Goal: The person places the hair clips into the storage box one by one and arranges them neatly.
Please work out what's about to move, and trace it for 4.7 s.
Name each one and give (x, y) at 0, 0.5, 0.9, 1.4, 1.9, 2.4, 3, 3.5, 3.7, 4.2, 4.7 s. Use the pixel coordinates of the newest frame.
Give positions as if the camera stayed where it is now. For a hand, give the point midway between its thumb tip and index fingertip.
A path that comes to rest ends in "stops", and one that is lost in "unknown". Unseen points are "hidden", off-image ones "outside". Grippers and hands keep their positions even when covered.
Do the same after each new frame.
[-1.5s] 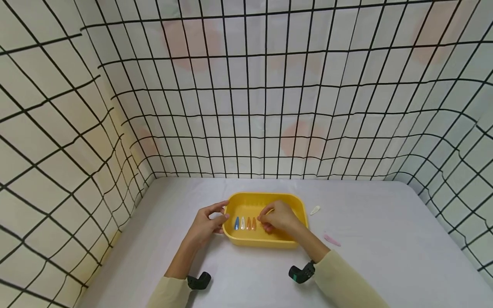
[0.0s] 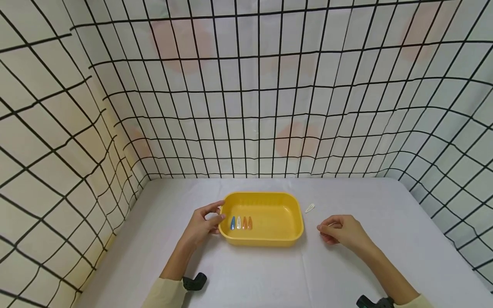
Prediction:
pink hair clip: (325, 237) (324, 236) (326, 237) (326, 235) (326, 232) (327, 230) (325, 222) (316, 213) (311, 209) (291, 205) (276, 208)
right hand: (321, 228) (329, 237) (328, 230) (325, 235) (327, 233) (329, 231) (329, 223) (318, 210) (312, 205) (294, 204) (280, 208)

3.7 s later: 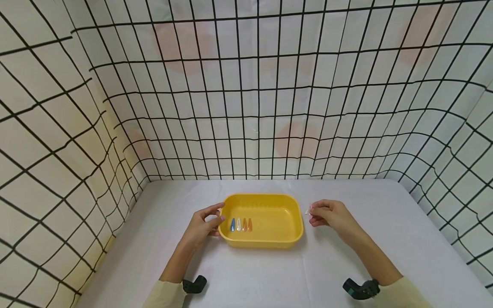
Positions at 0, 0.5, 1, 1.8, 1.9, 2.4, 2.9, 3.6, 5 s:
pink hair clip: (310, 211) (291, 208) (276, 211) (260, 224) (259, 225) stops
right hand: (312, 208) (294, 207) (280, 210) (263, 221) (262, 221) (260, 223) (260, 221) (283, 205) (311, 205)

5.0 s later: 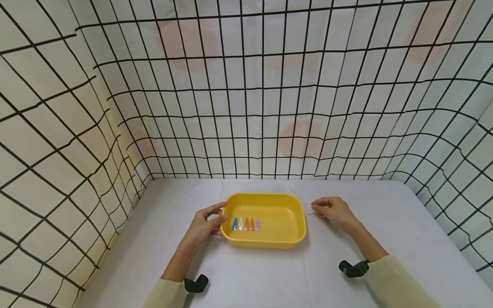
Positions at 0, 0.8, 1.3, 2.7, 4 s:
cream white hair clip: (313, 210) (316, 209) (317, 208) (312, 205) (267, 216)
right hand: (315, 205) (312, 209) (321, 209) (316, 204) (271, 217)

